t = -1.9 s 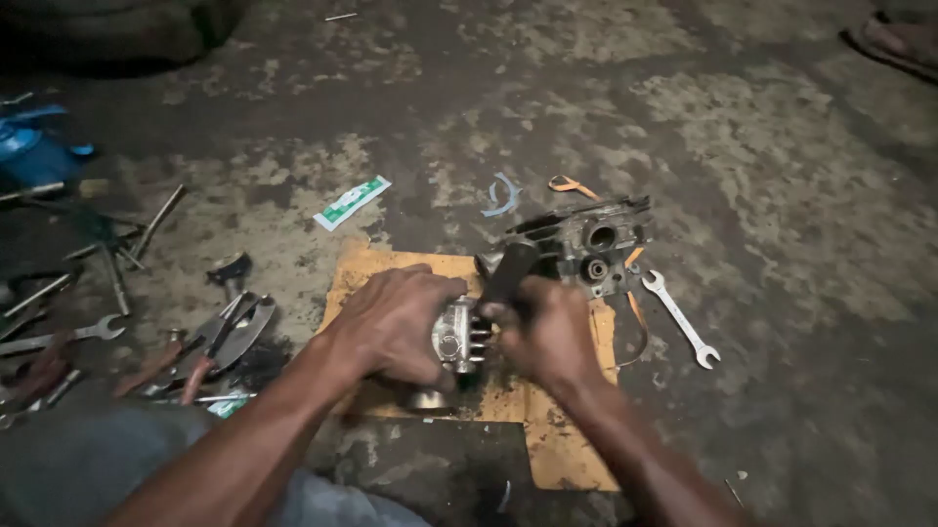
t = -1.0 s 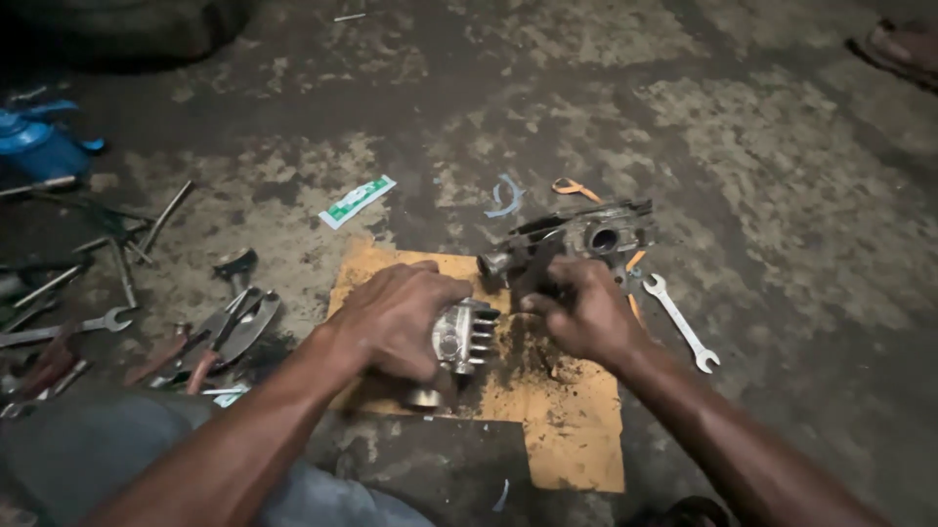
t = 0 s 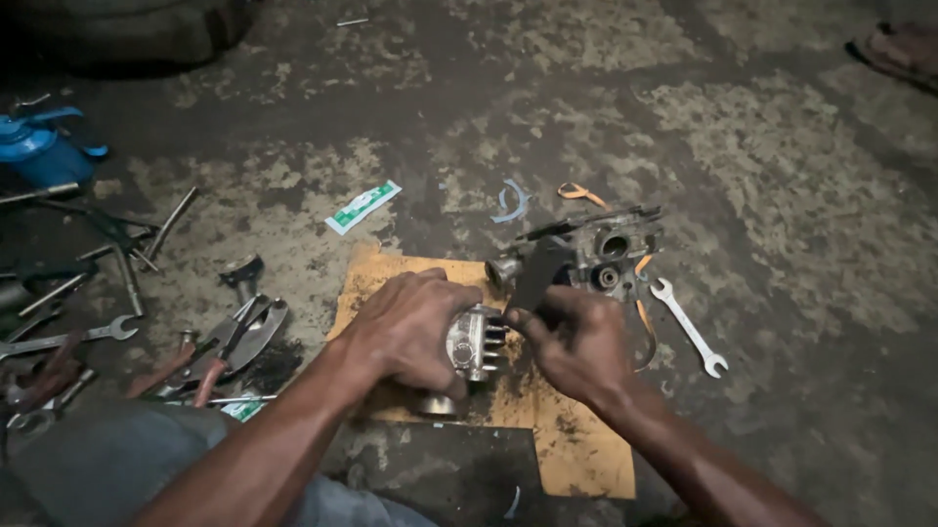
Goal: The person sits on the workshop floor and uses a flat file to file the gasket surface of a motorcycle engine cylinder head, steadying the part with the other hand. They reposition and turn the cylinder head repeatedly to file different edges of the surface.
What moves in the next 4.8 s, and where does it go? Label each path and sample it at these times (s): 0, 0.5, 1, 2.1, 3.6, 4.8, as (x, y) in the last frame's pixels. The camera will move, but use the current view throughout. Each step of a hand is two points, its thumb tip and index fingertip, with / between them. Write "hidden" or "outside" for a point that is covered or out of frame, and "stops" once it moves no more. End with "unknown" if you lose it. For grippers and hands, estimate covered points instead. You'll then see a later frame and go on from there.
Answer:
finned metal engine cylinder with sleeve: (451, 350) (455, 329) (458, 316) (458, 318) (460, 330) (477, 362)
flat steel file blade: (533, 283) (578, 282) (561, 291) (542, 274) (561, 250) (583, 303)
left hand: (446, 395)/(468, 316) (452, 349)/(472, 262) (455, 334)/(469, 255) (467, 338)/(470, 253) (468, 362)/(471, 282) (473, 402)/(492, 327)
right hand: (518, 313)/(517, 306) (540, 295)/(546, 302) (522, 289)/(536, 284) (519, 287)/(528, 279) (525, 268)/(540, 268) (544, 319)/(555, 318)

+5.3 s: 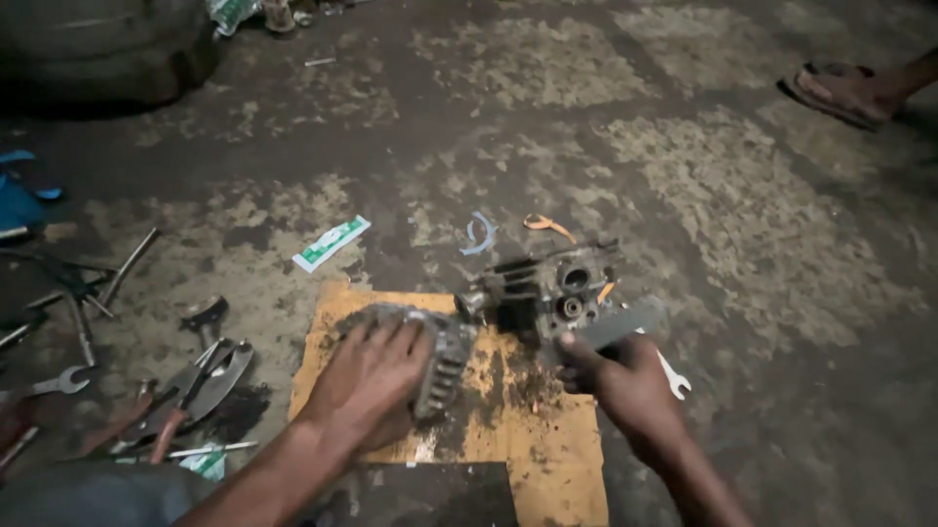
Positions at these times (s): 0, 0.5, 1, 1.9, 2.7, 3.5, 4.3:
finned metal engine cylinder with sleeve: (418, 363) (430, 364) (431, 361) (435, 361) (429, 361) (427, 365) (434, 388)
flat steel file blade: (607, 331) (508, 340) (545, 322) (532, 323) (549, 316) (569, 314) (501, 321)
left hand: (388, 388)/(420, 319) (406, 409)/(445, 347) (404, 401)/(443, 342) (419, 394)/(455, 337) (414, 403)/(450, 340) (388, 393)/(393, 327) (452, 425)/(425, 331)
right hand: (567, 340)/(567, 353) (495, 356)/(490, 349) (527, 332)/(520, 323) (514, 335)/(509, 329) (525, 330)/(524, 317) (542, 335)/(580, 325) (459, 345)/(469, 347)

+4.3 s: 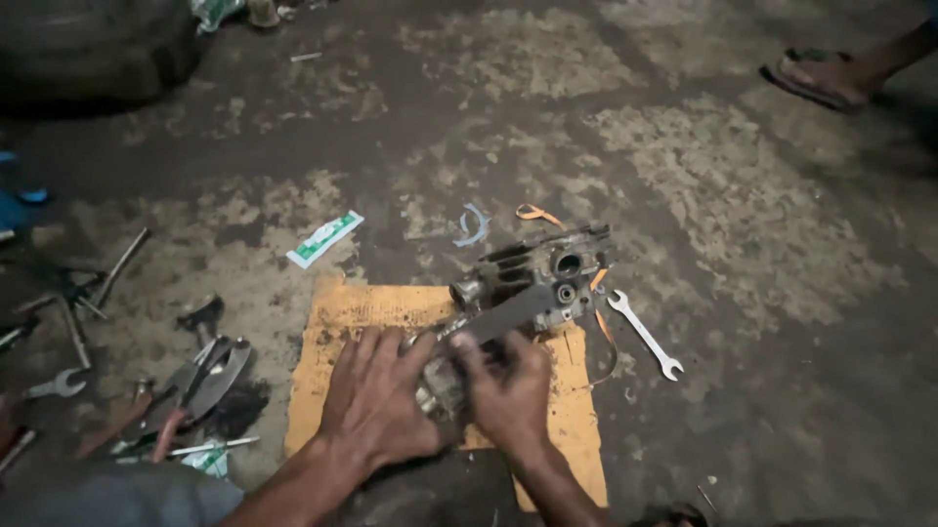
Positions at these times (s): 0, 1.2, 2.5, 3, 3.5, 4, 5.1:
finned metal engine cylinder with sleeve: (437, 384) (439, 369) (414, 375) (421, 384) (445, 366) (436, 392) (427, 389)
flat steel file blade: (501, 318) (524, 294) (461, 308) (499, 305) (542, 292) (521, 308) (510, 310)
left hand: (455, 419)/(427, 328) (457, 419)/(417, 325) (420, 414)/(398, 335) (394, 425)/(382, 349) (456, 404)/(430, 318) (428, 422)/(435, 359) (423, 416)/(432, 358)
right hand: (461, 341)/(470, 344) (479, 308)/(484, 318) (430, 341)/(436, 334) (460, 316)/(460, 323) (506, 311)/(506, 321) (492, 336)/(493, 333) (483, 341)/(494, 335)

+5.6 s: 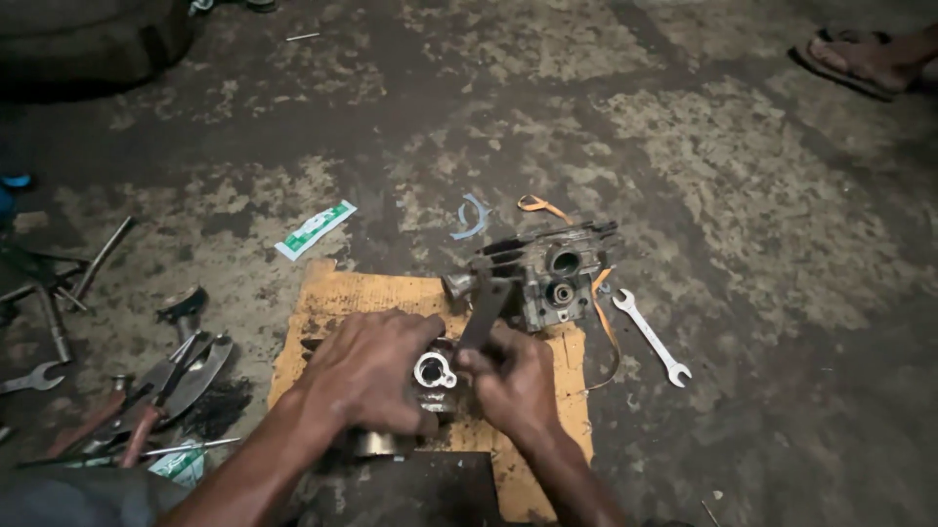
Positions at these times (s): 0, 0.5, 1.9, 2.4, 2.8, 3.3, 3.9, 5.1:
finned metal engine cylinder with sleeve: (407, 386) (400, 382) (398, 362) (403, 367) (407, 385) (405, 397) (410, 399) (417, 400)
flat steel file blade: (482, 316) (473, 294) (463, 347) (492, 314) (531, 356) (525, 374) (507, 379) (541, 367)
left hand: (414, 421)/(419, 353) (414, 402)/(425, 345) (425, 358)/(423, 309) (420, 384)/(426, 307) (412, 394)/(437, 306) (425, 412)/(447, 306) (427, 398)/(455, 303) (444, 413)/(441, 306)
right hand: (467, 357)/(461, 345) (450, 344)/(452, 337) (474, 361)/(459, 329) (469, 350)/(479, 343) (478, 380)/(483, 384) (476, 393)/(486, 392) (463, 399)/(480, 392) (494, 382)/(491, 381)

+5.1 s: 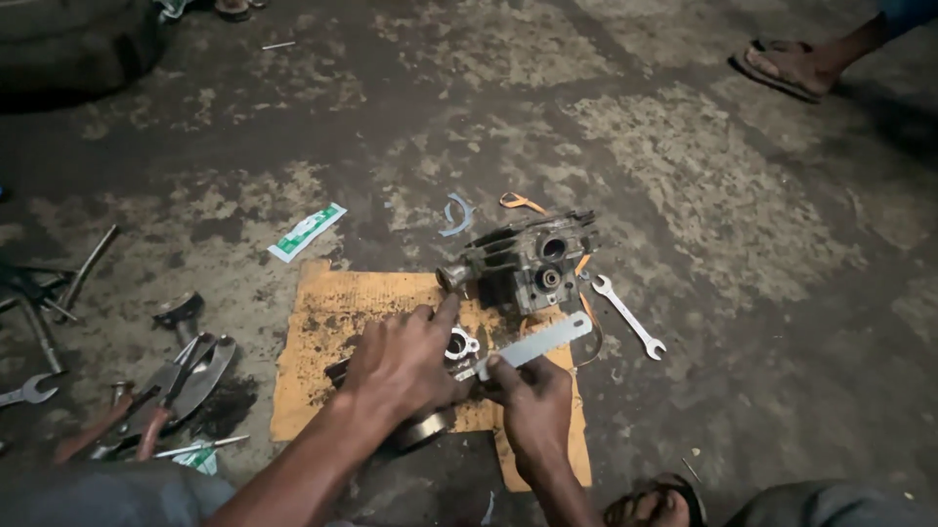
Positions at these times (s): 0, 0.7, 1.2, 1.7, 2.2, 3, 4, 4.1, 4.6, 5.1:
flat steel file blade: (536, 344) (537, 344) (526, 359) (483, 382) (544, 357) (502, 373) (479, 383) (474, 378) (488, 329) (478, 385)
left hand: (453, 388)/(444, 292) (469, 399)/(450, 293) (380, 429)/(403, 326) (384, 415)/(415, 325) (385, 422)/(414, 314) (394, 434)/(412, 330) (408, 420)/(412, 347) (408, 421)/(413, 360) stops
right hand: (496, 360)/(492, 360) (493, 366)/(496, 369) (484, 380)/(488, 379) (463, 390)/(482, 405) (502, 366)/(510, 363) (463, 371)/(473, 354) (495, 395)/(458, 364) (497, 403)/(449, 359) (475, 351)/(470, 340) (488, 409)/(456, 370)

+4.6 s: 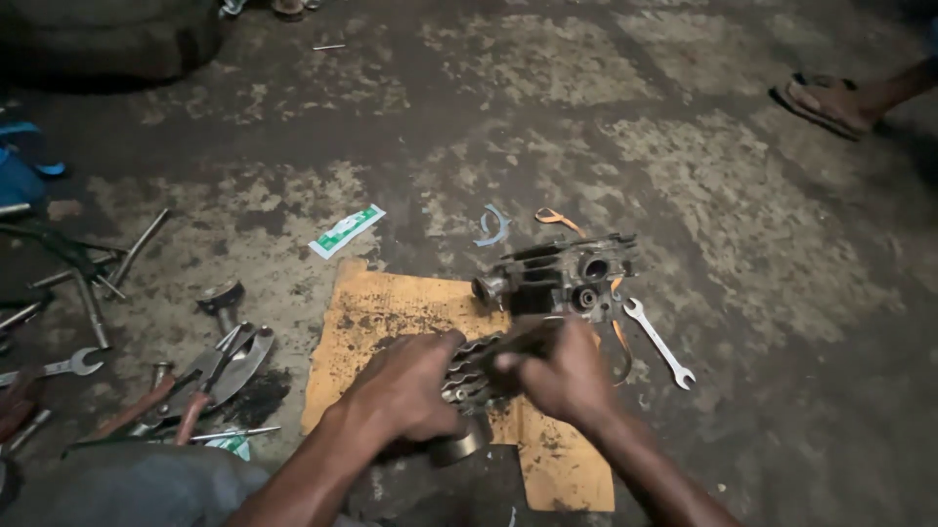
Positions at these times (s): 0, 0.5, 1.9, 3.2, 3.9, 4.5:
flat steel file blade: (525, 340) (515, 394) (528, 339) (525, 411) (539, 397) (513, 419)
right hand: (511, 361)/(506, 349) (523, 419)/(495, 377) (546, 367)/(511, 357) (533, 430)/(519, 395) (521, 396)/(530, 392) (509, 436)/(521, 405)

